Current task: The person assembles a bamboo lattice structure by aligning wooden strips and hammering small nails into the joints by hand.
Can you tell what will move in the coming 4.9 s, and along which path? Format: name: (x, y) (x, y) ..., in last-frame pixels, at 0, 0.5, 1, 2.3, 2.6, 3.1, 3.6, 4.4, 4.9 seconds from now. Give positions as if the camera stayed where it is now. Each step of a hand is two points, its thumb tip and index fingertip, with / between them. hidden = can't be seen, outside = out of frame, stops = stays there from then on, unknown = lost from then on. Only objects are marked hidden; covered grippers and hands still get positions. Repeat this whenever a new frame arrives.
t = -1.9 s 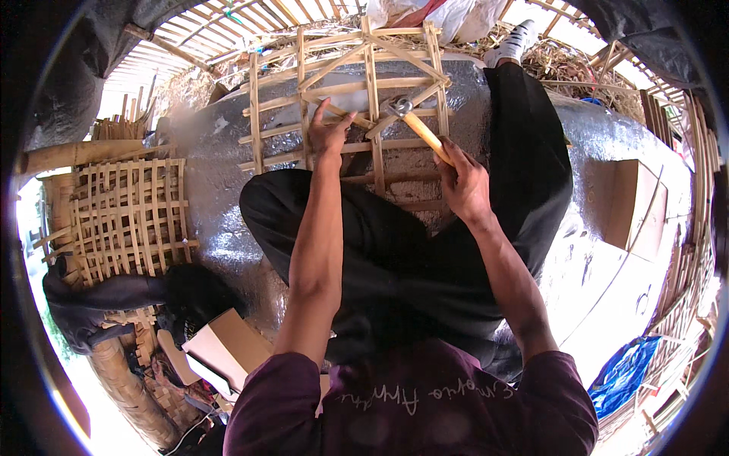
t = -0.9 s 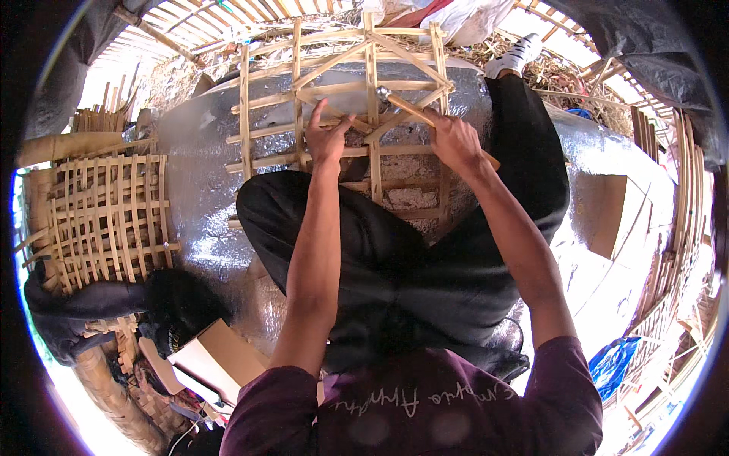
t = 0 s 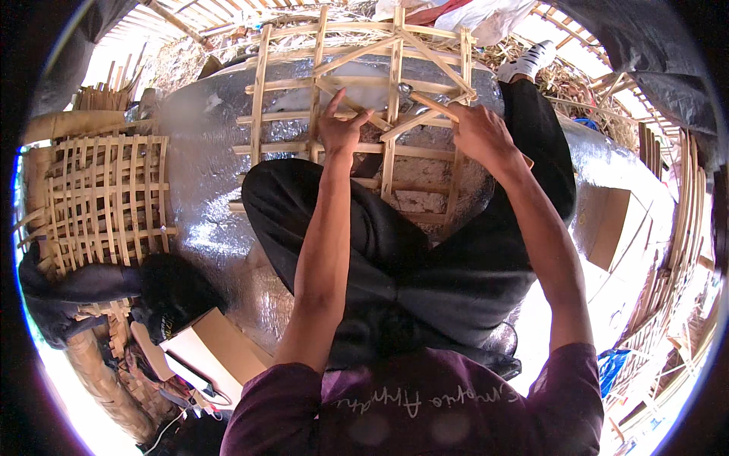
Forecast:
ball-peen hammer with wooden handle: (456, 117) (452, 124) (428, 156) (445, 163) (440, 153) (449, 154) (440, 142) (436, 149) (456, 151)
right hand: (461, 126)/(453, 112) (461, 137)/(459, 118) (441, 184)/(441, 159) (450, 176)/(449, 157) (451, 171)/(448, 149) (453, 167)/(452, 146) (456, 163)/(453, 145) (445, 166)/(445, 151) (444, 161)/(453, 155)

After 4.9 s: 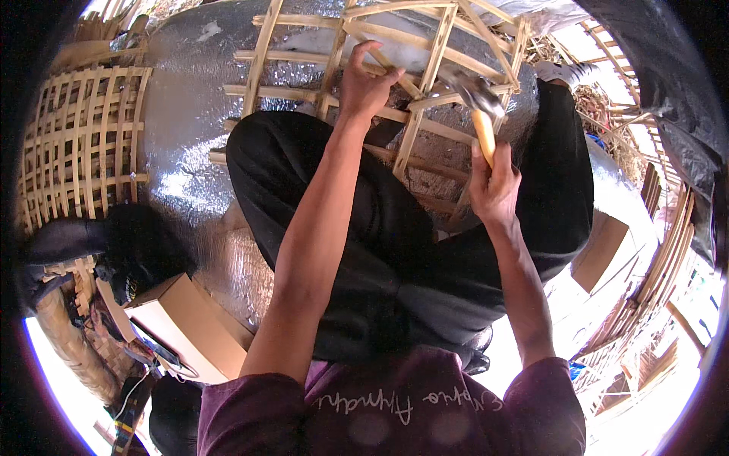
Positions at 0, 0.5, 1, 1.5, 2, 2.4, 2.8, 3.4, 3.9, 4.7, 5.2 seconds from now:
ball-peen hammer with wooden handle: (486, 141) (460, 127) (484, 137) (526, 172) (532, 182) (530, 183) (521, 177) (512, 175) (508, 171) (491, 144) (492, 148)
bamboo lattice with diamond brace: (379, 74) (380, 70) (392, 73) (406, 74) (398, 65) (389, 62) (388, 63) (386, 66) (402, 59) stops
left hand: (401, 69)/(379, 46) (400, 67)/(380, 44) (397, 72)/(377, 49) (382, 63)/(352, 39) (347, 45)/(305, 33) (347, 36)/(310, 36) (347, 36)/(315, 40) (352, 33)/(315, 39) (329, 36)/(302, 37) (335, 65)/(328, 56) (338, 64)/(330, 54)
right hand: (470, 149)/(481, 144) (460, 146)/(469, 146) (478, 158)/(489, 158) (522, 177)/(519, 180) (530, 183)/(530, 188) (531, 184)/(530, 188) (519, 178)/(519, 182) (511, 175)/(511, 176) (510, 170)/(513, 165) (484, 152)/(500, 145) (483, 160)/(520, 143)

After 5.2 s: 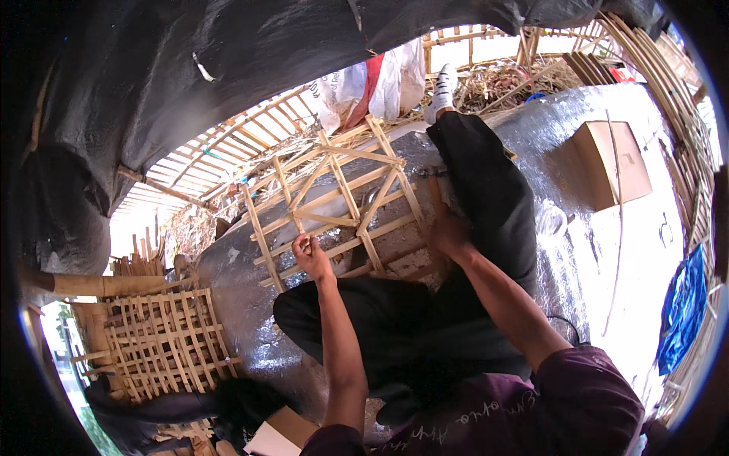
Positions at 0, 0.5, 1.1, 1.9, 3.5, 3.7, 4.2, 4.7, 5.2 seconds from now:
small metal nail: hidden hidden hidden hidden (468, 224) (430, 250) (401, 251) (293, 211) (293, 208)
left hand: (313, 236)/(305, 234) (310, 236)/(304, 235) (310, 236)/(303, 231) (313, 234)/(306, 231) (368, 305)/(368, 289) (423, 263)/(410, 245) (393, 262)/(388, 249) (293, 211)/(290, 208) (295, 209)/(290, 204)
right hand: (435, 220)/(443, 186) (434, 219)/(438, 192) (554, 217)/(555, 206) (544, 226)/(544, 223) (474, 219)/(473, 214) (439, 249)/(434, 245) (412, 246)/(410, 241) (443, 222)/(451, 210) (445, 225)/(452, 208)

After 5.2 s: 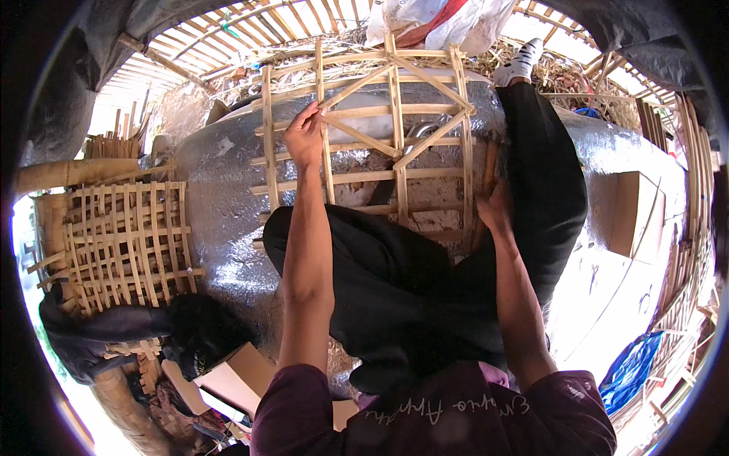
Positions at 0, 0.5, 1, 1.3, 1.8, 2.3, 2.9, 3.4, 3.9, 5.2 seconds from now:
small metal nail: (320, 108) (318, 110) (316, 110) (317, 111) (432, 204) hidden hidden hidden hidden hidden
small metal nail: hidden hidden hidden hidden hidden hidden hidden hidden (554, 255) (319, 109)
left hand: (322, 111)/(319, 104) (315, 111)/(312, 105) (315, 113)/(310, 105) (317, 114)/(310, 106) (417, 202)/(416, 195) (474, 235)/(474, 213) (443, 211)/(443, 203) (439, 209)/(440, 203) (488, 252)/(499, 245) (318, 110)/(315, 103)
right hand: (480, 192)/(492, 178) (478, 192)/(490, 177) (480, 193)/(491, 179) (476, 192)/(488, 177) (443, 226)/(446, 205) (550, 244)/(550, 238) (569, 241)/(566, 233) (566, 237)/(566, 240) (555, 264)/(552, 264) (479, 187)/(490, 179)

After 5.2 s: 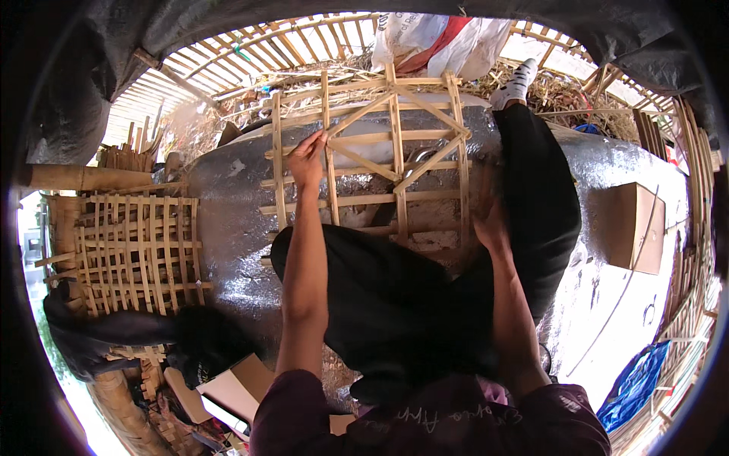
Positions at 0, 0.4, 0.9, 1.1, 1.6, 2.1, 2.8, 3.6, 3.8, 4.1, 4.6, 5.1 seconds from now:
ball-peen hammer with wooden handle: (485, 194) (487, 199) (485, 200) (488, 199) (492, 193) (381, 183) (400, 189) (365, 170) (372, 172) (364, 170) (359, 167) (366, 167)
small metal nail: (326, 135) (334, 136) (331, 141) (338, 142) stops
left hand: (325, 136)/(322, 129) (330, 137)/(328, 130) (332, 140)/(327, 136) (336, 142)/(330, 139) (338, 143)/(335, 139) (340, 145)/(336, 142) stops
right hand: (478, 208)/(489, 200) (481, 213)/(491, 202) (477, 215)/(490, 200) (479, 209)/(494, 193) (489, 194)/(485, 188) (388, 196)/(389, 197) (399, 211)/(404, 199) (375, 195)/(379, 175) (381, 196)/(384, 184) (375, 195)/(379, 179) (371, 190)/(374, 172) (374, 192)/(378, 177)

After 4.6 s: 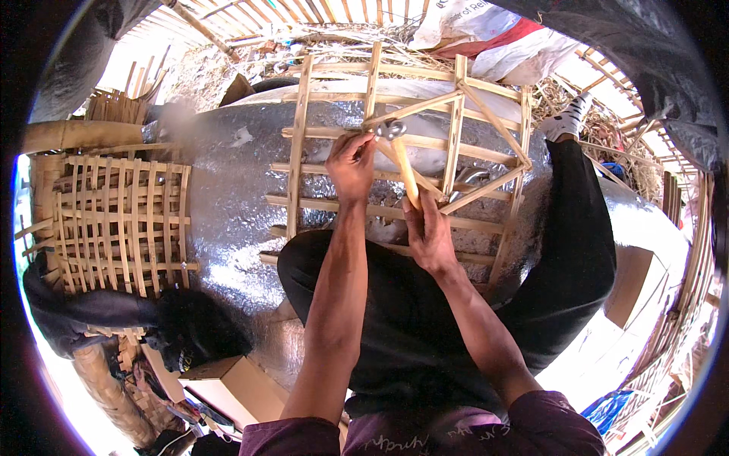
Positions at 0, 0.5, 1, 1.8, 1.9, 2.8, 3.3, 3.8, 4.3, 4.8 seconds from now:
ball-peen hammer with wooden handle: (411, 188) (418, 187) (413, 185) (525, 210) (521, 210) (466, 264) (499, 251) (461, 270) (455, 270) (486, 279)
bamboo lattice with diamond brace: (406, 171) (407, 172) (406, 171) (412, 165) (408, 166) (413, 178) (451, 164) (453, 172) (440, 187) (468, 228)
left hand: (372, 140)/(368, 133) (372, 140)/(369, 133) (372, 138)/(368, 133) (365, 130)/(363, 125) (359, 129)/(356, 124) (410, 102)/(410, 95) (416, 68)/(413, 60) (465, 82)/(469, 72) (471, 127)/(472, 117) (451, 140)/(462, 137)
right hand: (408, 206)/(415, 184) (410, 207)/(417, 189) (409, 200)/(417, 188) (518, 206)/(516, 197) (517, 200)/(513, 192) (471, 259)/(470, 243) (492, 241)/(500, 227) (452, 267)/(451, 252) (447, 268)/(449, 256) (477, 273)/(483, 264)

